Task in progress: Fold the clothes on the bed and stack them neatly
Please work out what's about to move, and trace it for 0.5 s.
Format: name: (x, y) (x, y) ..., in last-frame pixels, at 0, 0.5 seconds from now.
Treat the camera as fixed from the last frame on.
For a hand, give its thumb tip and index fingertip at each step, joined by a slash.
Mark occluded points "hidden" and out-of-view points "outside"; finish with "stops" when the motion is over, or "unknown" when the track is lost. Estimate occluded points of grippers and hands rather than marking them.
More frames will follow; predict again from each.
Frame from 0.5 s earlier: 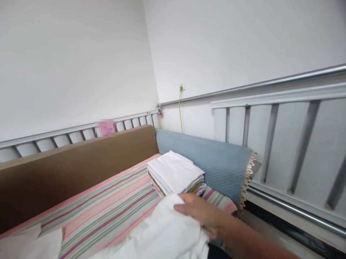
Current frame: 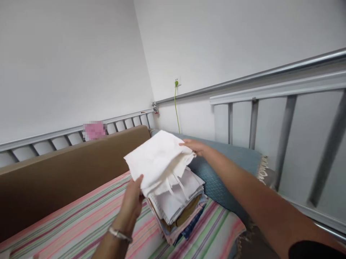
white drawstring shorts: (159, 163) (171, 175)
left hand: (146, 175)/(147, 173) (162, 188)/(159, 186)
right hand: (178, 145)/(177, 147) (190, 164)/(189, 164)

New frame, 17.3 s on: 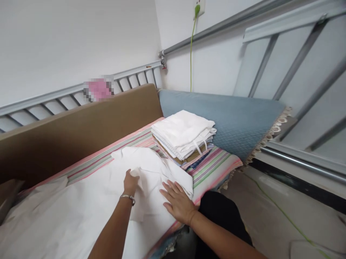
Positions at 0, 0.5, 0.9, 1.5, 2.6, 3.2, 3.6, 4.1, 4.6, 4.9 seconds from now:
white short-sleeved shirt: (111, 209) (93, 228) (102, 231) (111, 224) (95, 238) (88, 236) (90, 229) (97, 237) (99, 231) (99, 231)
left hand: (138, 175)/(130, 170) (118, 211)/(126, 193) outside (131, 258)/(138, 254) (120, 248)/(114, 234) (111, 250)/(105, 238) (106, 252)/(100, 241) outside/(96, 248) (125, 233)/(119, 217) (122, 230)/(118, 215)
right hand: (167, 203)/(160, 191) (168, 202)/(162, 194) (171, 203)/(165, 198) (160, 207)/(155, 197) (168, 207)/(157, 202) (156, 215)/(148, 212) (153, 225)/(146, 214) (164, 208)/(156, 198) (154, 224)/(144, 214) (154, 227)/(145, 215)

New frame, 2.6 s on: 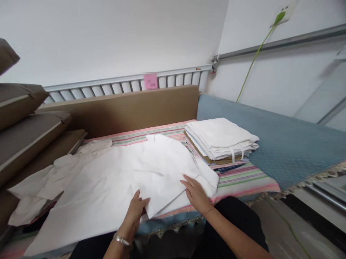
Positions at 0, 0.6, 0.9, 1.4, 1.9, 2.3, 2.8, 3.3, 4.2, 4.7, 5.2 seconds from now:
white short-sleeved shirt: (130, 184) (124, 181) (126, 178) (131, 185) (136, 180) (136, 180) (135, 172) (130, 174) (138, 176) (139, 173) (134, 173)
left hand: (152, 195)/(145, 187) (141, 196)/(136, 188) (137, 196)/(132, 188) (136, 200)/(131, 190) (151, 191)/(149, 179) (148, 189)/(148, 177) (152, 188)/(149, 175) (148, 185)/(148, 174) (105, 157)/(105, 154) (104, 149)/(106, 150) (97, 145)/(100, 146)
right hand: (189, 188)/(180, 181) (180, 188)/(174, 183) (175, 194)/(171, 185) (185, 188)/(180, 178) (175, 196)/(168, 185) (174, 197)/(168, 186) (161, 137)/(161, 135) (153, 136)/(152, 137) (152, 151)/(152, 152) (155, 148)/(157, 152) (156, 144)/(157, 149)

